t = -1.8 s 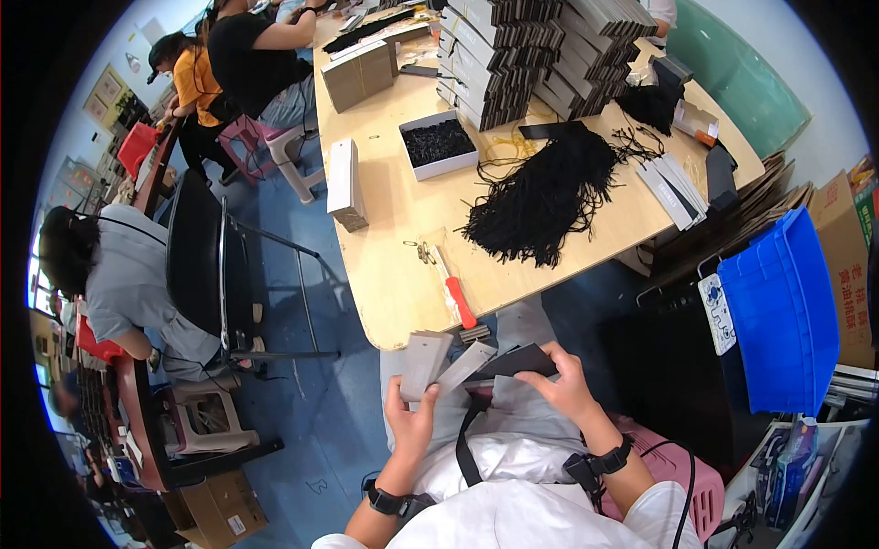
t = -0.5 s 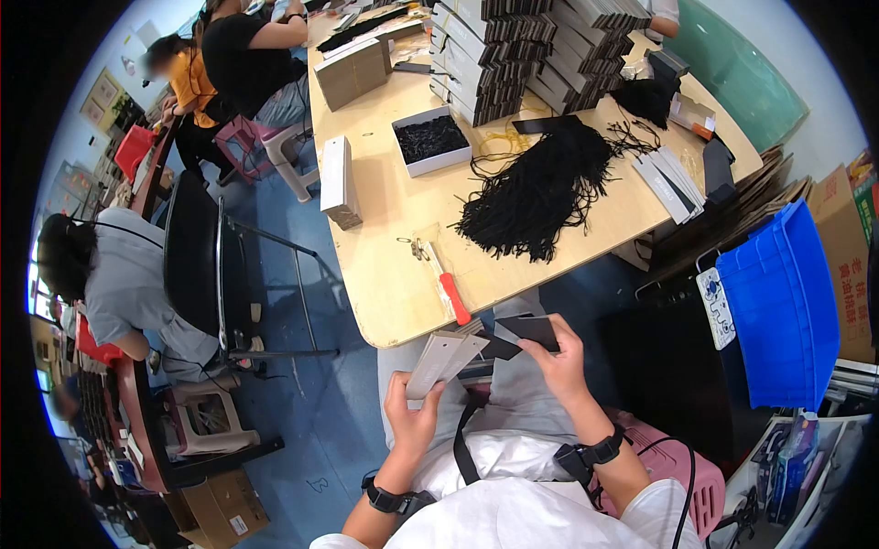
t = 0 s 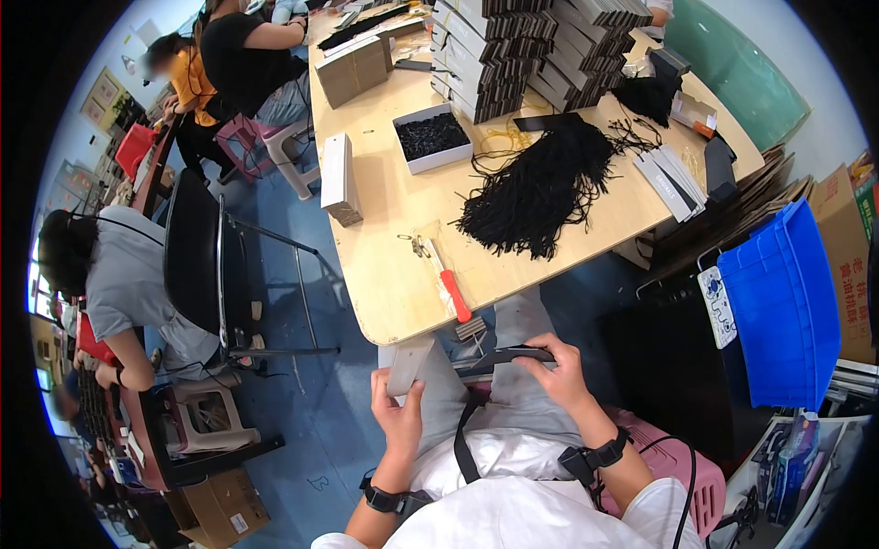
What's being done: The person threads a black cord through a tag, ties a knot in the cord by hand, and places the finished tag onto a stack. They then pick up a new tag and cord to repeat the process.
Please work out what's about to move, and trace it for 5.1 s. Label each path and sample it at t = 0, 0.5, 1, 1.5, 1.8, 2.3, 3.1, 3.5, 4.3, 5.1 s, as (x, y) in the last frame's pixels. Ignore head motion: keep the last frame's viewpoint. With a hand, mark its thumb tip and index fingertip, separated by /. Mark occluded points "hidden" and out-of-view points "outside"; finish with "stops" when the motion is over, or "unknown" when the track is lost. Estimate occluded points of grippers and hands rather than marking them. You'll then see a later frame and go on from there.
bunch of grey tags: (408, 368) (448, 383) (454, 376) (434, 362) (411, 363) (447, 373) (447, 365) (427, 359) (415, 369) (454, 378)
bunch of black tags: (519, 355) (511, 339) (523, 336) (550, 330) (536, 360) (520, 338) (562, 311) (512, 364) (512, 358) (505, 346)
left hand: (422, 377)/(406, 376) (450, 399)/(430, 395) (454, 394)/(438, 392) (448, 382)/(429, 373) (434, 382)/(422, 380) (453, 404)/(422, 388) (442, 385)/(432, 381) (432, 378)/(423, 374) (419, 387)/(412, 389) (446, 391)/(437, 390)
right hand: (515, 360)/(525, 350) (507, 349)/(517, 342) (509, 347)/(515, 337) (537, 339)/(540, 327) (521, 377)/(525, 366) (505, 351)/(515, 341) (547, 321)/(537, 319) (517, 373)/(524, 385) (509, 362)/(515, 360) (498, 350)/(500, 347)

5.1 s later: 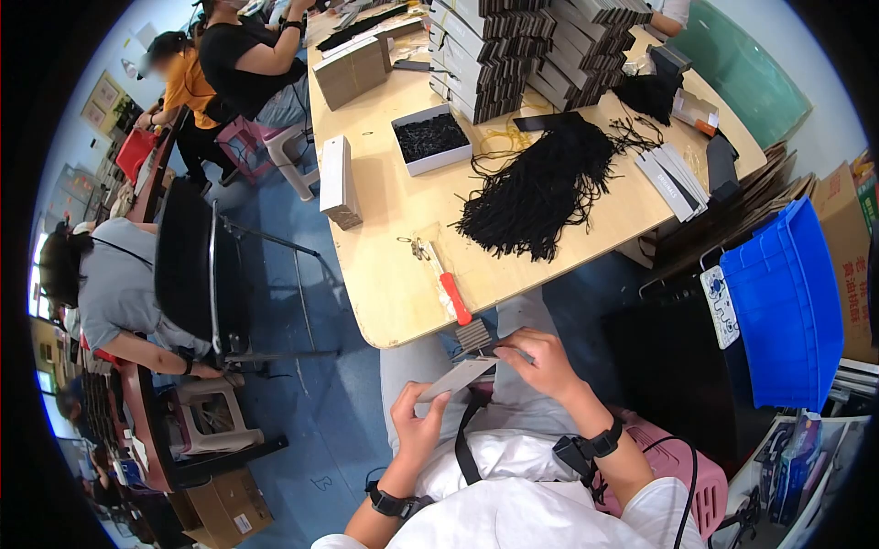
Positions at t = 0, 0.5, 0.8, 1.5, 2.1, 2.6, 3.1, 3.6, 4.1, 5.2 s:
bunch of grey tags: (455, 380) (457, 383) (453, 388) (442, 376) (447, 374) (449, 376) (440, 376) (470, 377) (475, 369) hidden
black tag strip: hidden hidden hidden hidden (724, 164) (709, 161) (522, 346) (522, 345) (513, 348) hidden
left hand: (447, 393)/(438, 392) (446, 395)/(438, 391) (441, 398)/(435, 391) (440, 385)/(430, 381) (434, 381)/(434, 371) (440, 383)/(435, 376) (444, 394)/(437, 387) (464, 390)/(460, 385) (470, 382)/(465, 380) (341, 180)/(320, 193)
right hand: (498, 353)/(500, 349) (522, 339)/(528, 338) (550, 323)/(551, 324) (737, 194)/(744, 195) (734, 173)/(742, 185) (737, 190)/(736, 177) (562, 332)/(562, 327) (547, 343)/(552, 342) (531, 350)/(530, 340) (724, 159)/(742, 168)

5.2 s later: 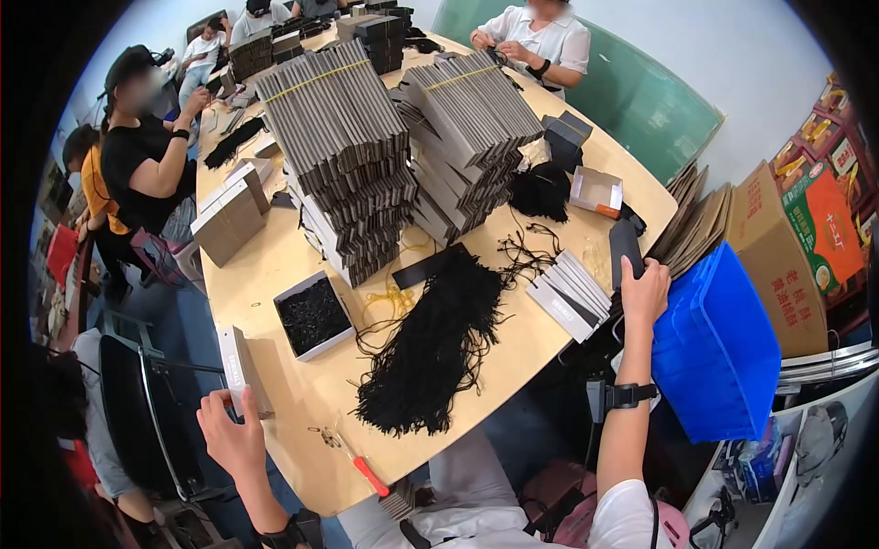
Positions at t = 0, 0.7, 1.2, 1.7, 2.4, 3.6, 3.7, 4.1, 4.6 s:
black tag strip: (626, 250) (634, 254) (553, 335) (459, 473) (431, 481) (417, 505) (414, 510) hidden hidden
grey paper tag: (232, 362) (227, 375) (229, 380) (214, 387) (375, 522) (403, 511) (405, 508) hidden hidden
left hand: (244, 392)/(231, 404) (231, 400)/(221, 397) (230, 402)/(231, 407) (209, 414)/(222, 421) (375, 534)/(367, 533) (400, 516)/(392, 511) (397, 516)/(385, 511) (402, 515)/(391, 516) (377, 524)/(366, 531)
right hand: (627, 260)/(648, 260) (643, 271)/(653, 264) (581, 359)/(588, 350) (496, 466)/(498, 456) (449, 485)/(458, 478) (414, 512)/(419, 500) (414, 509)/(421, 502) (419, 512)/(424, 509) (423, 492)/(427, 489)

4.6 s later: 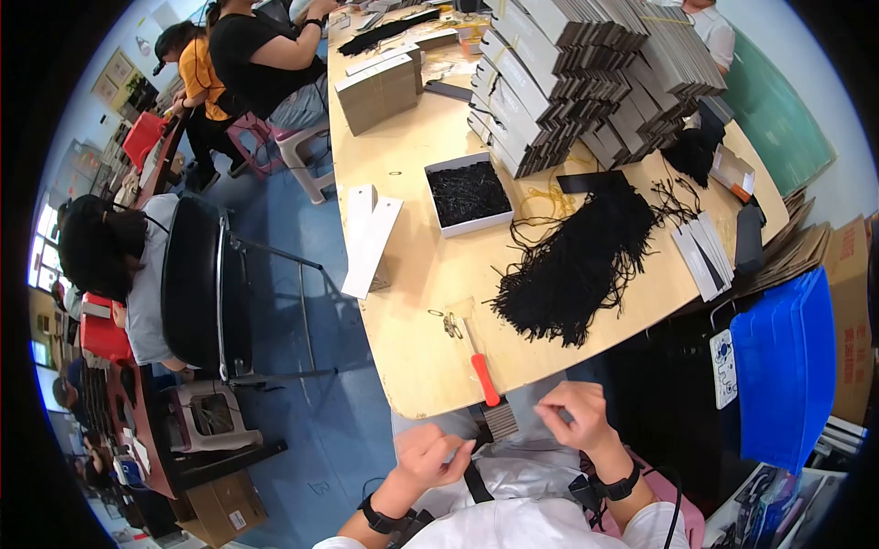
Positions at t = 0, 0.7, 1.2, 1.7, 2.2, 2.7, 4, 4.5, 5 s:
black cord: hidden (527, 322) (509, 350) (490, 371) (493, 388) (487, 385) (515, 367) (506, 375) (519, 409)
left hand: (470, 439)/(456, 445) (429, 328)/(426, 315) (475, 361)/(470, 359) (484, 380)/(479, 373) (481, 384)/(479, 379) (482, 393)/(480, 383) (484, 368)/(493, 370) (493, 402)/(493, 399) (510, 408)/(511, 404)
right hand: (537, 410)/(546, 406) (534, 338)/(528, 328) (507, 365)/(504, 347) (494, 372)/(496, 349) (497, 379)/(497, 374) (492, 380)/(493, 373) (526, 393)/(540, 383) (535, 394)/(529, 373) (523, 421)/(534, 409)

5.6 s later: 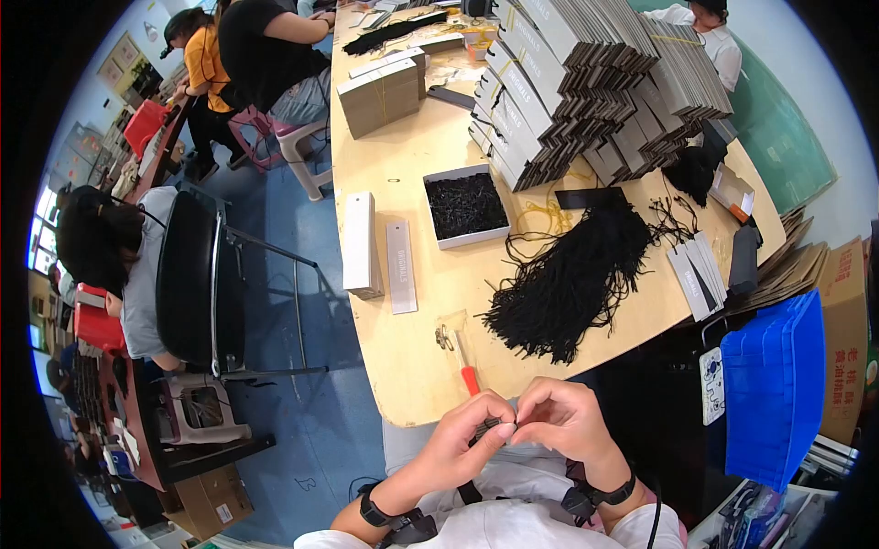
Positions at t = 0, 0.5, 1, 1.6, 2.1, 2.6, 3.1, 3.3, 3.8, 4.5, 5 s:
black cord: (514, 423) (512, 429) (506, 428) (502, 426) (509, 433) (518, 431) (519, 427) (522, 425) (532, 421) (545, 417) (536, 400)
left hand: (509, 429)/(510, 425) (506, 428)/(514, 426) (500, 409)/(503, 411) (500, 405)/(503, 403) (507, 412)/(509, 411) (514, 426)/(520, 427) (514, 424)/(519, 425) (518, 420)/(522, 422) (525, 424)/(532, 423) (535, 417)/(542, 419) (513, 404)/(504, 410)
right hand: (510, 432)/(522, 419) (518, 422)/(518, 413) (510, 435)/(514, 411) (506, 431)/(504, 419) (523, 415)/(524, 403) (529, 424)/(525, 415) (527, 424)/(522, 418) (530, 421)/(527, 415) (540, 421)/(532, 410) (547, 411)/(557, 404) (560, 393)/(565, 389)

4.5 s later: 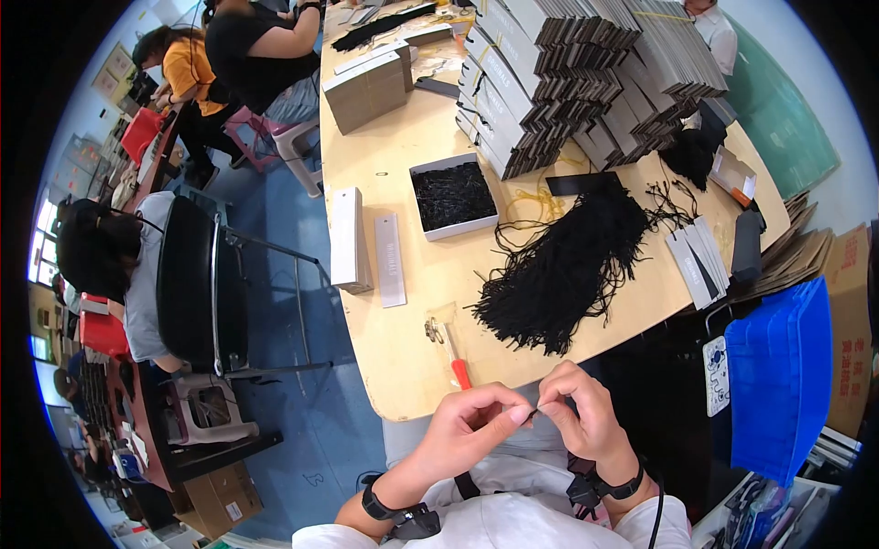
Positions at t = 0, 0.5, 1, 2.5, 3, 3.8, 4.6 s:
black cord: (533, 412) (524, 394) (509, 392) (497, 409) (496, 396) (503, 402) (506, 398)
left hand: (521, 412)/(530, 414) (500, 398)/(490, 404) (493, 402)/(502, 397) (493, 415)/(494, 404) (487, 398)/(488, 391) (496, 398)/(499, 393) (499, 398)/(500, 397)
right hand: (534, 406)/(544, 398) (549, 387)/(555, 383) (530, 390)/(535, 383) (512, 417)/(508, 400) (510, 399)/(513, 392) (521, 404)/(516, 388) (519, 397)/(517, 386)

